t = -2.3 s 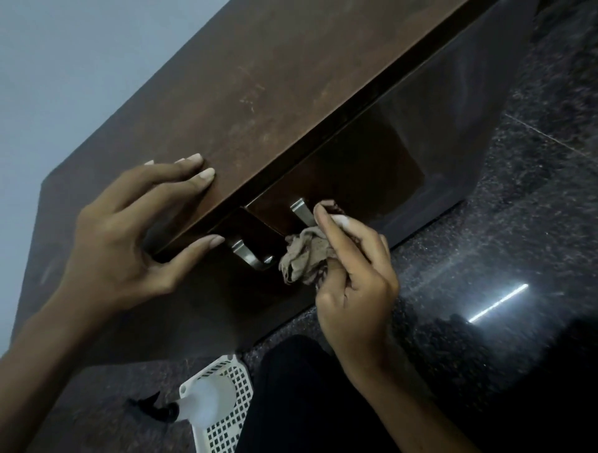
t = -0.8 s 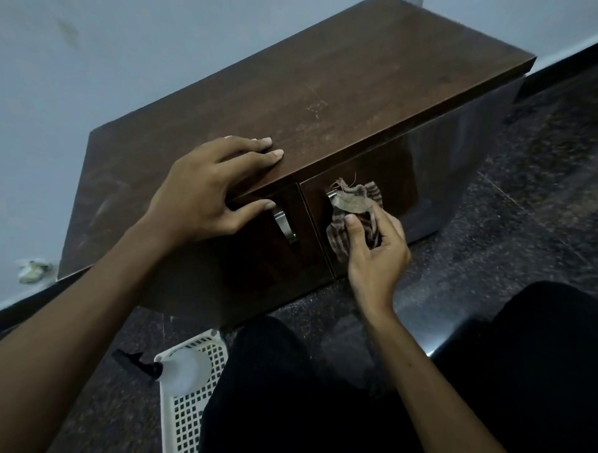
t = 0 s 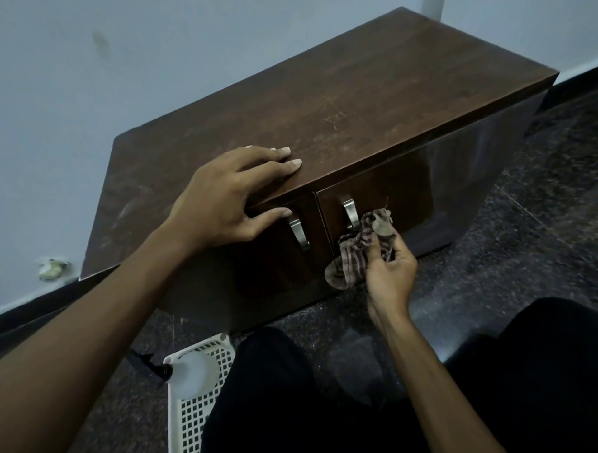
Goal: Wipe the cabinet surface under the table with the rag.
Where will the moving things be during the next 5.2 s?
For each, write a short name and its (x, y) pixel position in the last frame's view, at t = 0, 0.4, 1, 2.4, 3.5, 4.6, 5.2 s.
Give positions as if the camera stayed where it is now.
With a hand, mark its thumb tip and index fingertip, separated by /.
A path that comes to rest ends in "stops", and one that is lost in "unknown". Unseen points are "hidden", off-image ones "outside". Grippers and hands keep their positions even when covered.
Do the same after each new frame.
brown checkered rag: (358, 249) (331, 260) (330, 259) (306, 270) (298, 229) (300, 239) (293, 233)
left hand: (289, 206)/(294, 161) (289, 205)/(294, 160) (288, 207)/(292, 161) (287, 205)/(292, 157) (279, 209)/(293, 160) stops
right hand: (369, 235)/(375, 218) (341, 251)/(340, 241) (342, 246)/(342, 237) (311, 269)/(316, 252) (300, 238)/(305, 215) (301, 250)/(313, 229) (293, 225)/(305, 206)

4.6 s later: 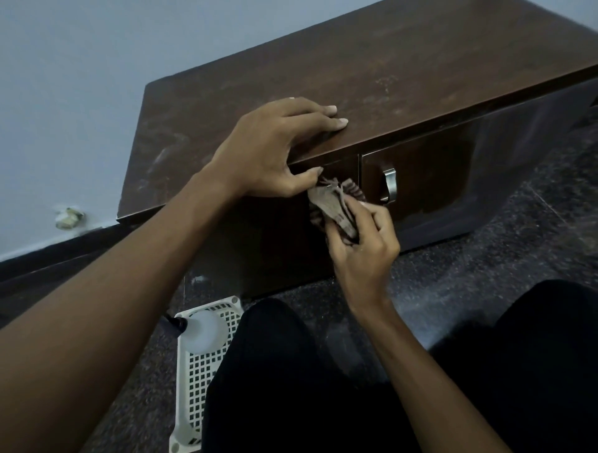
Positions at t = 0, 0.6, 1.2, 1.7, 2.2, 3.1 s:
brown checkered rag: (334, 205) (331, 197) (332, 231) (335, 211) (334, 219) (345, 234)
right hand: (334, 216)/(348, 196) (333, 188)/(346, 170) (340, 228)/(349, 209) (337, 200)/(350, 190) (333, 208)/(351, 199) (354, 218)/(359, 229)

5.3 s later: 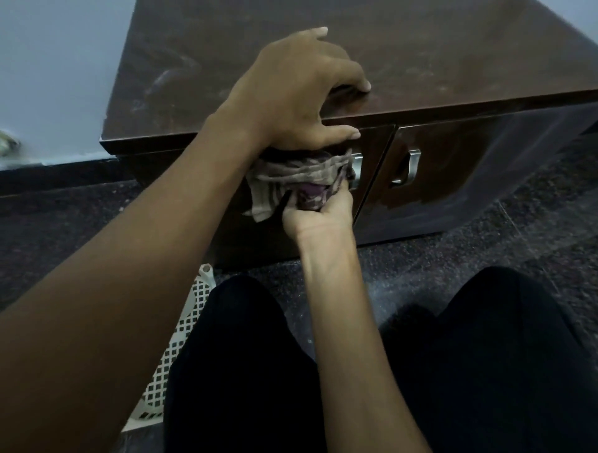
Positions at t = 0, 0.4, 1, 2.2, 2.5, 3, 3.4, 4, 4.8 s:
brown checkered rag: hidden hidden (311, 230) (385, 204) (364, 226) (356, 193) (357, 197) (359, 197) (377, 221)

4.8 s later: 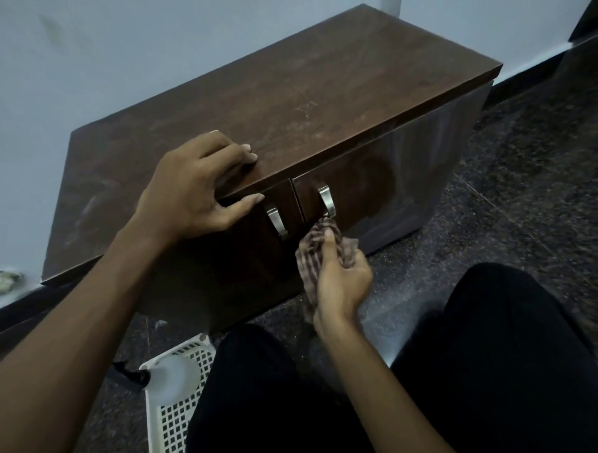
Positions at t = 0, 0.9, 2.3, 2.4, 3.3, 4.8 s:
brown checkered rag: (320, 257) (322, 188) (346, 233) (355, 222) (344, 204) (283, 215)
right hand: (328, 234)/(325, 246) (312, 177)/(330, 190) (357, 217)/(359, 217) (359, 205)/(362, 209) (340, 210)/(356, 193) (272, 217)/(289, 210)

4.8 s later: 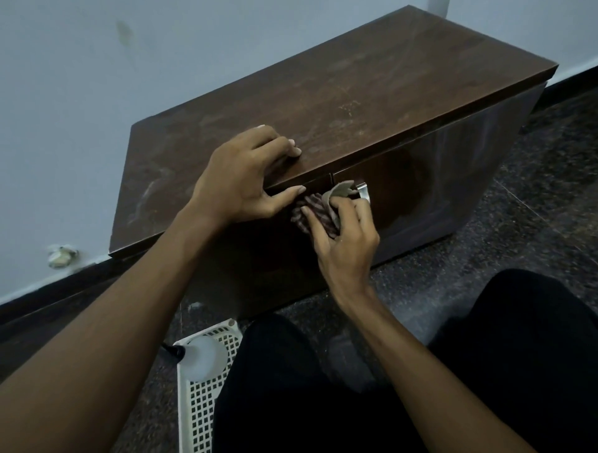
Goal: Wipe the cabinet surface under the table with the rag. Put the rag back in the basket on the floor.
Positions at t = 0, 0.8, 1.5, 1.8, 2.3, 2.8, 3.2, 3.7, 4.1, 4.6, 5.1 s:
brown checkered rag: (320, 208) (320, 205) (348, 242) (322, 258) (316, 257) (323, 298) (276, 311) (249, 375) (224, 423) (211, 415) (215, 422)
left hand: (303, 187)/(293, 154) (299, 186)/(288, 155) (300, 186)/(290, 153) (299, 185)/(290, 153) (300, 185)/(290, 152) (297, 185)/(285, 153) (200, 321)/(174, 318) (219, 393)/(239, 375) (207, 415)/(209, 413) (199, 417)/(200, 422) (198, 436)/(166, 443)
right hand: (310, 210)/(327, 204) (312, 212)/(317, 209) (340, 238)/(351, 244) (313, 243)/(324, 244) (303, 255)/(313, 252) (316, 289)/(317, 279) (273, 311)/(261, 296) (257, 364)/(241, 357) (229, 406)/(226, 381) (213, 417)/(223, 388) (226, 418)/(228, 401)

